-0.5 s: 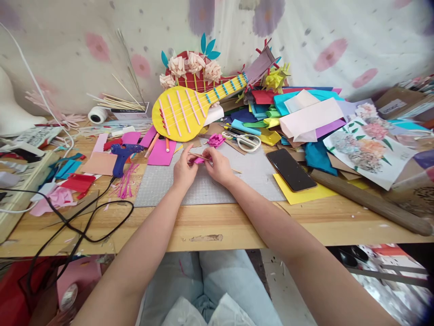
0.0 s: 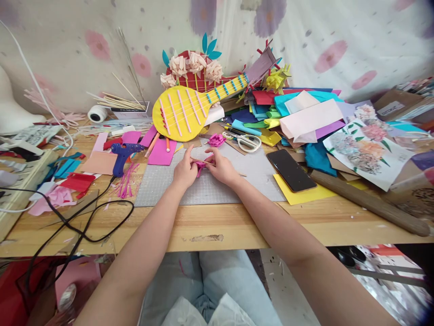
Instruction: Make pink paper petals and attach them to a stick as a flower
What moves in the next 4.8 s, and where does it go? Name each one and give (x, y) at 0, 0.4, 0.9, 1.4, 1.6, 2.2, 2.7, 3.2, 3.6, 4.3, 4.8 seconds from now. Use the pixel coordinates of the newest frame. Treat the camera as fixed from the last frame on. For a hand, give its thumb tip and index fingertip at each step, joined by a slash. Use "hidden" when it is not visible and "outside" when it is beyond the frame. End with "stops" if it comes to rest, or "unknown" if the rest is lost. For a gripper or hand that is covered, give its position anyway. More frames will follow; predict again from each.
pink paper petal strips: (200, 167) (201, 167) (202, 169) (203, 169) (203, 167) (202, 165) (199, 153) (194, 151) (193, 151) (199, 151) (202, 150)
thin wooden skewer: (213, 165) (210, 163) (209, 161) (210, 161) (208, 160) (208, 161) (212, 151) (210, 158) (209, 164) stops
left hand: (194, 164)/(193, 145) (197, 164)/(191, 144) (202, 161)/(192, 146) (202, 161)/(194, 148) (201, 159)/(194, 148) (195, 157)/(193, 155) (201, 158)/(202, 160) (190, 154)/(190, 153) (191, 153)/(190, 154) (193, 155)/(193, 153) (197, 161)/(195, 153)
right hand: (208, 165)/(204, 153) (206, 165)/(206, 154) (205, 163)/(207, 151) (206, 164)/(206, 153) (207, 156)/(209, 151) (216, 164)/(215, 162) (216, 153)/(213, 152) (201, 163)/(206, 150) (198, 165)/(194, 163) (202, 162)/(198, 158) (204, 160)/(202, 157)

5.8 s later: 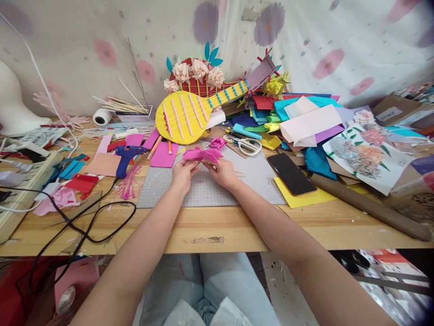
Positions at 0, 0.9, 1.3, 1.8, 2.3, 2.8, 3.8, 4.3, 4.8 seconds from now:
pink paper petal strips: (202, 156) (193, 157) (193, 155) (192, 155) (195, 162) stops
thin wooden skewer: (214, 166) (205, 163) (205, 164) (205, 164) (203, 162) stops
left hand: (199, 161)/(196, 157) (193, 157)/(188, 155) (192, 156)/(187, 156) (191, 157)/(186, 157) (190, 157)/(183, 156) (197, 161)/(186, 158) (196, 160)/(194, 159) stops
right hand: (205, 164)/(201, 161) (206, 166)/(207, 162) (205, 165)/(206, 163) (204, 166)/(205, 163) (208, 162)/(209, 164) (208, 162)/(208, 165) (207, 163)/(207, 167) (205, 163)/(207, 164) (206, 161)/(206, 163)

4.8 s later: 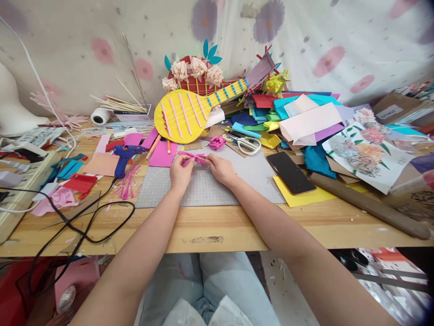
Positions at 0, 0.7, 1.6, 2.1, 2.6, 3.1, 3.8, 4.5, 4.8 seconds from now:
right hand: (205, 160)/(205, 162) (203, 161)/(203, 163) (199, 166)/(200, 167) (198, 168)/(199, 168) (202, 163)/(205, 164) (203, 164)/(205, 164) (200, 165)/(203, 166) stops

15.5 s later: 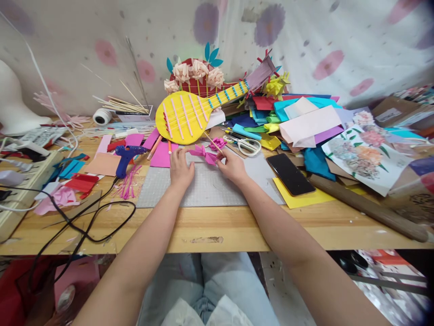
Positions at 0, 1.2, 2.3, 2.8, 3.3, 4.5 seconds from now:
pink paper petal strips: (205, 155) (201, 161) (201, 160) (206, 160) (209, 166) (204, 161)
thin wooden skewer: (216, 146) (204, 159) (204, 161) (210, 153) (207, 155) (203, 155)
left hand: (193, 162)/(192, 151) (198, 165)/(197, 159) (203, 164)/(202, 164) (201, 169)/(206, 166) (207, 170)/(209, 163) (202, 167)/(203, 163)
right hand: (217, 160)/(216, 157) (209, 169)/(204, 168) (208, 166)/(205, 165) (212, 164)/(215, 170) (211, 169)/(210, 169) (211, 166)/(208, 167)

